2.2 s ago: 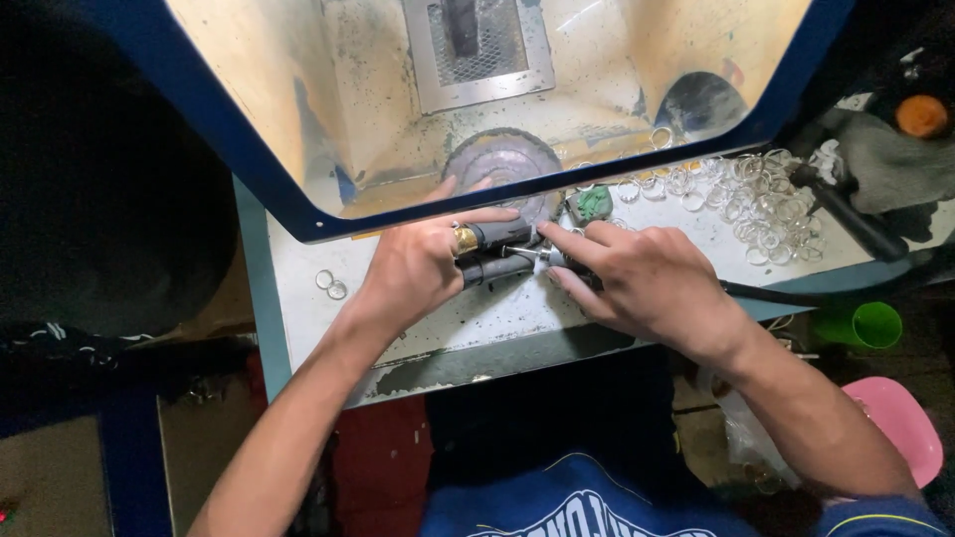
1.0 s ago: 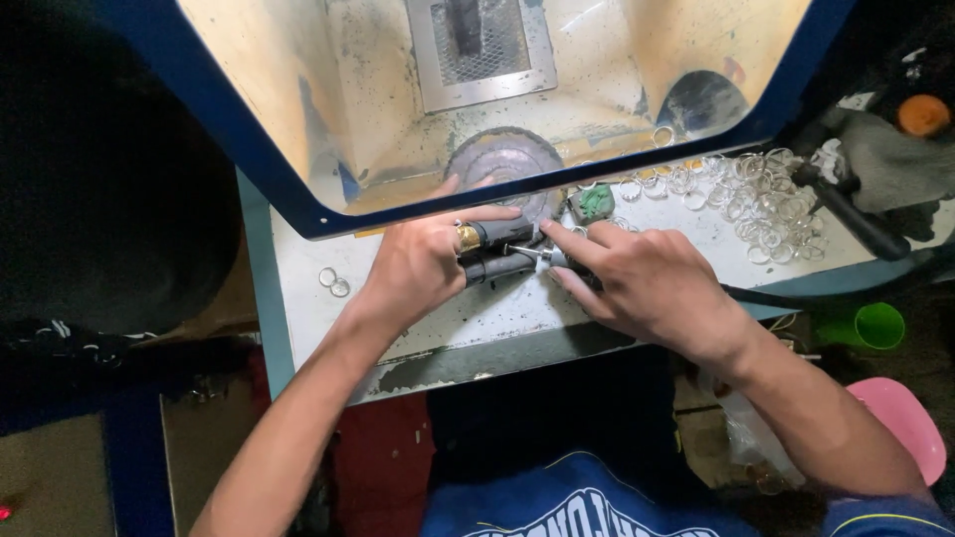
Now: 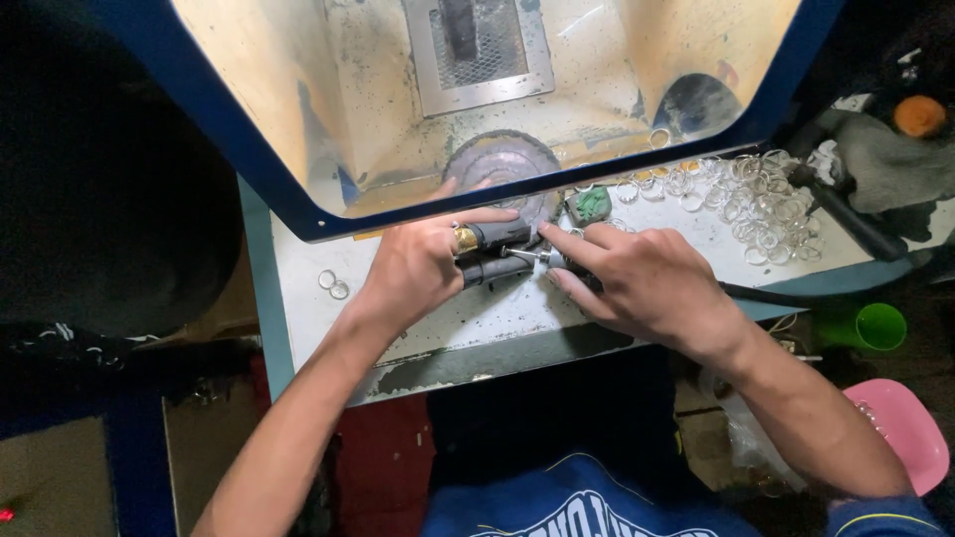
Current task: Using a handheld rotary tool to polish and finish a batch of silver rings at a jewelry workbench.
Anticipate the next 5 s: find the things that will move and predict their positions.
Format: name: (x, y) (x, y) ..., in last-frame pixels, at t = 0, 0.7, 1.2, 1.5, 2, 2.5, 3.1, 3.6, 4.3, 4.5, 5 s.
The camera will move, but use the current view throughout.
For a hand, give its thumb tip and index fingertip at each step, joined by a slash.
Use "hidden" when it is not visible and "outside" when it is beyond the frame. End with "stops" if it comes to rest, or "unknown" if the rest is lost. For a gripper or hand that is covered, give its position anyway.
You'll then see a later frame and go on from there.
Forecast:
left hand: (445, 248)/(462, 270) (444, 247)/(465, 269) (446, 247)/(462, 271) (446, 247)/(465, 270) (448, 247)/(469, 273) (450, 247)/(465, 268) (447, 246)/(463, 269) (445, 248)/(463, 271) (445, 246)/(468, 269) (446, 245)/(469, 268) (458, 238)/(490, 252)
right hand: (555, 272)/(541, 230) (555, 278)/(541, 232) (556, 275)/(540, 228) (556, 274)/(540, 226) (556, 274)/(540, 228) (557, 275)/(541, 231) (554, 275)/(538, 231) (555, 272)/(539, 227) (557, 276)/(538, 231) (554, 273)/(540, 226) (576, 276)/(558, 222)

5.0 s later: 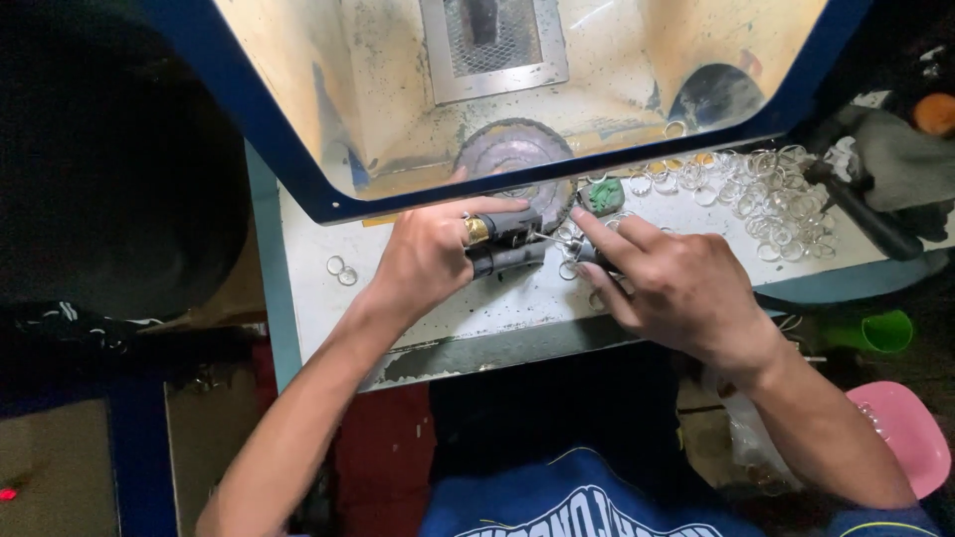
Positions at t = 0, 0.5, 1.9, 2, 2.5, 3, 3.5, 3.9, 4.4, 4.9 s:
black handheld rotary tool: (598, 255) (613, 248) (642, 270) (642, 279) (639, 288) (549, 235) (535, 227) (591, 234) (654, 232) (651, 235)
silver ring: (518, 240) hidden hidden hidden hidden (365, 280) stops
left hand: (470, 227)/(502, 242) (497, 241)/(516, 240) (393, 305)/(364, 272) (387, 306)/(375, 278) (426, 338)/(397, 288) (443, 282)/(447, 321) (480, 257)/(485, 265) (481, 257)/(491, 268) (465, 258)/(482, 278) (468, 252)/(484, 276)
right hand: (589, 268)/(572, 213) (596, 260)/(583, 209) (619, 304)/(613, 253) (617, 309)/(614, 261) (614, 312)/(608, 263) (532, 254)/(534, 189) (529, 247)/(529, 168) (567, 251)/(581, 192) (638, 236)/(653, 209) (634, 240)/(650, 210)

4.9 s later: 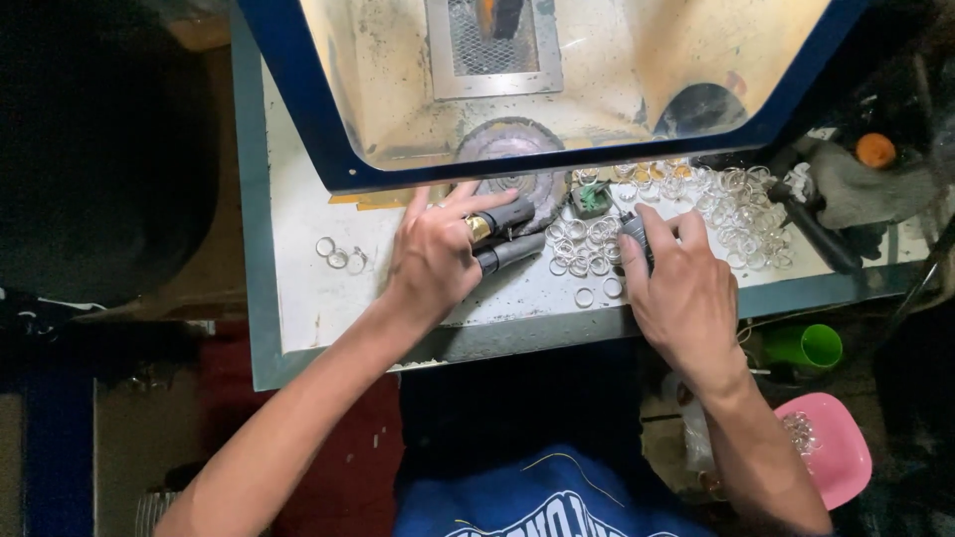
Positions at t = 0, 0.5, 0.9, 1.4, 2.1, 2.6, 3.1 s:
black handheld rotary tool: (637, 236) (603, 254) (571, 250) stops
left hand: (462, 243)/(476, 267) (455, 234)/(464, 251) (470, 234)/(495, 236) stops
right hand: (623, 239)/(636, 213) (588, 264)/(583, 215) (556, 261)/(545, 217) stops

